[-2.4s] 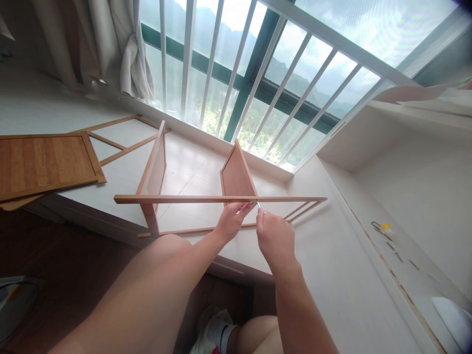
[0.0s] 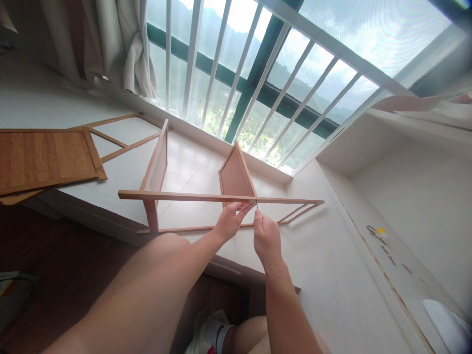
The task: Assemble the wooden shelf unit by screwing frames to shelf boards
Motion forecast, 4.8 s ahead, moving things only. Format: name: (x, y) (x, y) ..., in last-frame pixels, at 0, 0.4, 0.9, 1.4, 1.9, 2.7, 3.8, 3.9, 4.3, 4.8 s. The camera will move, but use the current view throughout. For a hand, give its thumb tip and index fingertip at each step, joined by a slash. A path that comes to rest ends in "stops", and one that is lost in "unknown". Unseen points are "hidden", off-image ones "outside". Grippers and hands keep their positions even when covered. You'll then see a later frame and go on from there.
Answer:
right hand: (258, 213)/(258, 230) (257, 213)/(258, 228) (261, 208)/(258, 227) (261, 209)/(258, 227) (263, 209)/(260, 226) (262, 212)/(257, 224) (257, 212)/(255, 225) (258, 212)/(256, 226) (260, 211)/(263, 225) (252, 217)/(246, 231)

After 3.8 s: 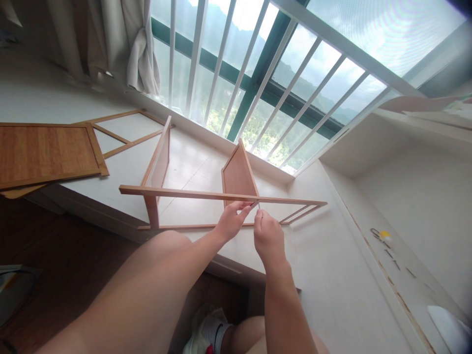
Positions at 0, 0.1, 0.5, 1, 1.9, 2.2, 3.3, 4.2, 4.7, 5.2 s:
right hand: (259, 212)/(257, 225) (260, 212)/(257, 226) (263, 211)/(266, 225) (253, 216)/(248, 230) (260, 209)/(260, 226) (259, 211)/(256, 225) (261, 211)/(263, 227) (263, 210)/(263, 225) (259, 212)/(255, 226) (259, 211)/(257, 227)

